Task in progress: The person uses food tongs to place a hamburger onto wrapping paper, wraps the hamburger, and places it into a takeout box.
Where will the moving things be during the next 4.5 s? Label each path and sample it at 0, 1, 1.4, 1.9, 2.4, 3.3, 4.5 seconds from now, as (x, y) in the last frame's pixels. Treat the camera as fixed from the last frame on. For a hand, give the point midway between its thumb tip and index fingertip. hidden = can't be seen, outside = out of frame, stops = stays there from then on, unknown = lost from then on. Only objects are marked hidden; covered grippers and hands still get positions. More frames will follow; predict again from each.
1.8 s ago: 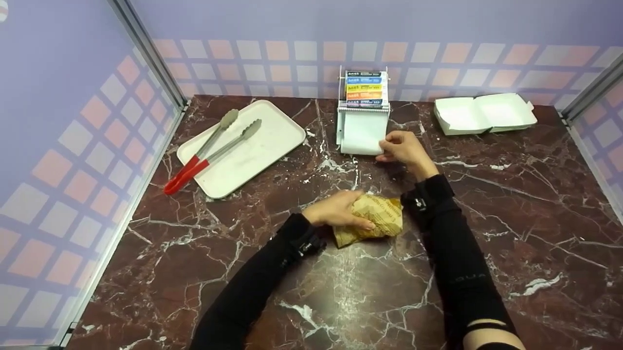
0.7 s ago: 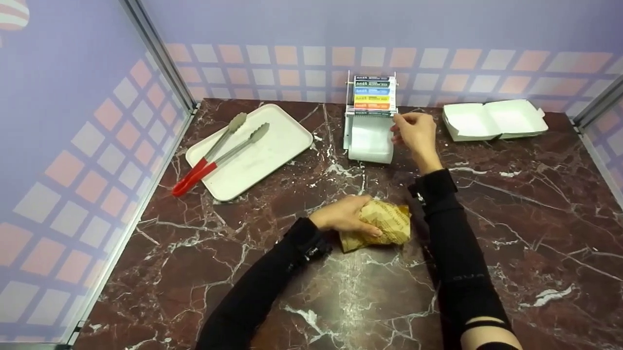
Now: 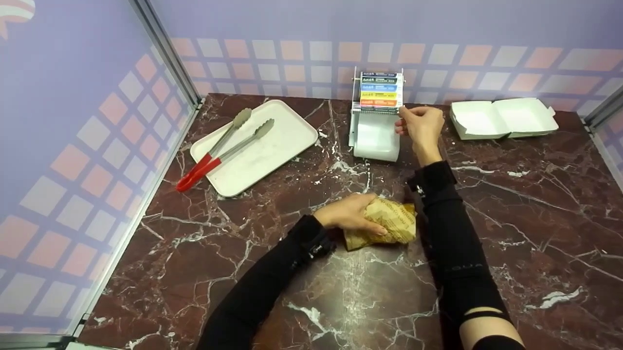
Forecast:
hamburger wrapped in yellow-brown paper: (383, 222) (382, 223) (385, 219) (384, 216) (383, 216) (383, 210) (383, 205)
dark green sticker label: (380, 110) (382, 112) (399, 171) (401, 186) (398, 186) (397, 180) (394, 196)
left hand: (378, 212) (380, 216) (381, 212) (379, 212) (378, 212) (379, 206) (379, 197)
right hand: (395, 108) (394, 99) (405, 148) (399, 174) (396, 176) (394, 178) (390, 174)

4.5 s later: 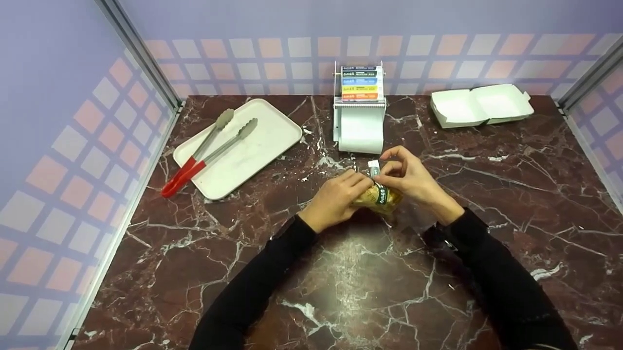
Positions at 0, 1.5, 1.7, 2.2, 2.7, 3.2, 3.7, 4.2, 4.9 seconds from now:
hamburger wrapped in yellow-brown paper: (370, 197) (360, 193) (360, 194) (362, 185) (364, 187) (366, 186) (366, 181) (366, 182) (363, 191)
dark green sticker label: (380, 188) (379, 196) (379, 196) (370, 182) (373, 186) (373, 184) (370, 179) (368, 174) (371, 168)
left hand: (365, 190) (366, 184) (366, 187) (354, 170) (355, 174) (356, 175) (355, 178) (359, 184) (354, 172)
right hand: (375, 166) (372, 168) (370, 170) (362, 179) (362, 185) (361, 184) (369, 186) (370, 189) (377, 192)

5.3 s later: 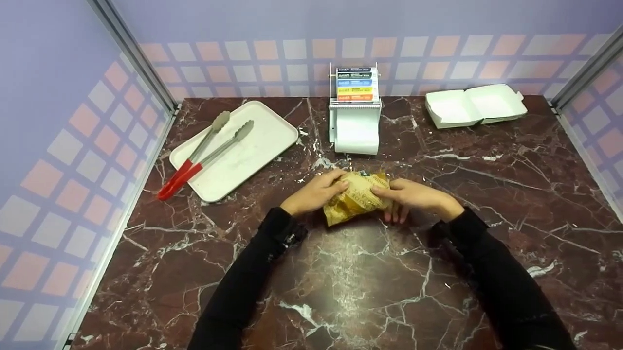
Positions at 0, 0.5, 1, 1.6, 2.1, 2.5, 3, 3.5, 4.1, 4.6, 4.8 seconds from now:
white and green clamshell takeout box: (475, 106) (475, 106) (475, 106) (475, 106) (469, 109) (467, 113) (447, 161) (445, 164) (430, 179) (388, 187) (399, 191)
left hand: (348, 177) (345, 180) (352, 182) (358, 197) (357, 198) (355, 197) (356, 200) (357, 199) (353, 189) (360, 195) (361, 196)
right hand: (375, 197) (375, 199) (383, 188) (434, 113) (444, 134) (447, 144) (455, 197) (467, 151) (447, 179) (407, 190) (418, 194)

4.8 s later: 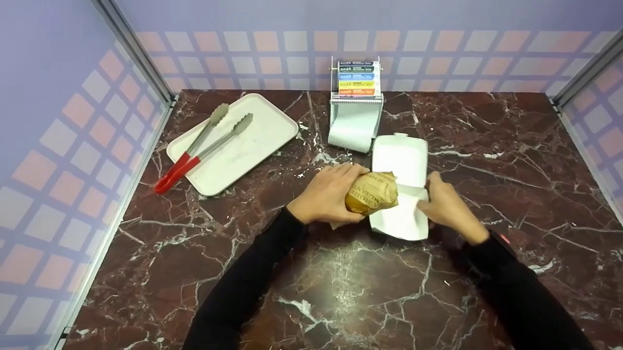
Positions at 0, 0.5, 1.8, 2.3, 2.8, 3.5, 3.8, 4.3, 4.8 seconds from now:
hamburger wrapped in yellow-brown paper: (368, 193) (370, 195) (380, 197) (373, 206) stops
white and green clamshell takeout box: (400, 188) (392, 182) (370, 185) stops
left hand: (361, 192) (364, 194) (369, 196) (361, 198) (354, 198) (347, 200) (351, 197) (347, 208) (348, 208)
right hand: (419, 191) (411, 187) (390, 192) (383, 200) (384, 200) stops

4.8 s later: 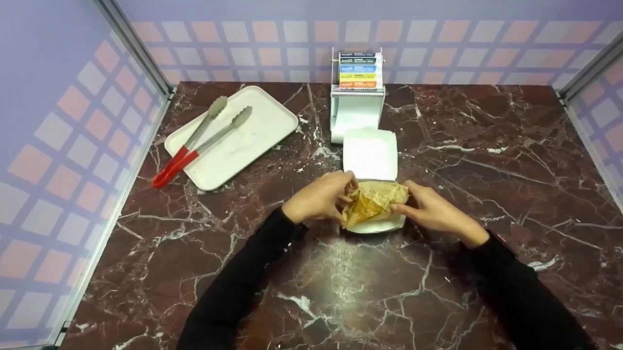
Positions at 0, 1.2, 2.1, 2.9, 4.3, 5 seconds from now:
left hand: (348, 204) (350, 199) (366, 201) (365, 207) (370, 200) (350, 178)
right hand: (389, 197) (392, 200) (386, 195) (381, 201) (387, 209) (393, 177)

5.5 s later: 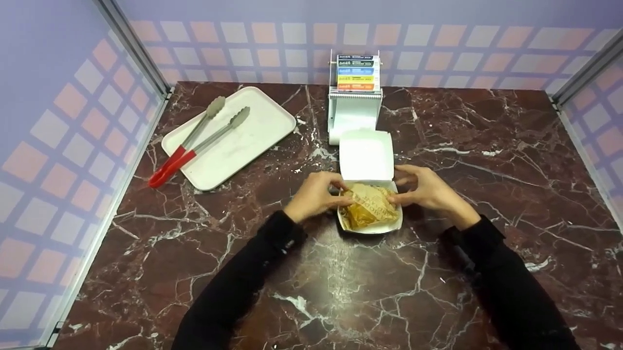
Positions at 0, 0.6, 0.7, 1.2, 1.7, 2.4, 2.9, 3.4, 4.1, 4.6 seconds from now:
white and green clamshell takeout box: (368, 181) (368, 181) (367, 180) (373, 191) (372, 200) (371, 205) stops
left hand: (347, 194) (343, 195) (341, 191) (344, 177) (349, 199) (352, 206) (354, 207) (354, 208) (355, 203) (359, 213)
right hand: (389, 179) (388, 181) (388, 180) (388, 178) (387, 184) (393, 205) stops

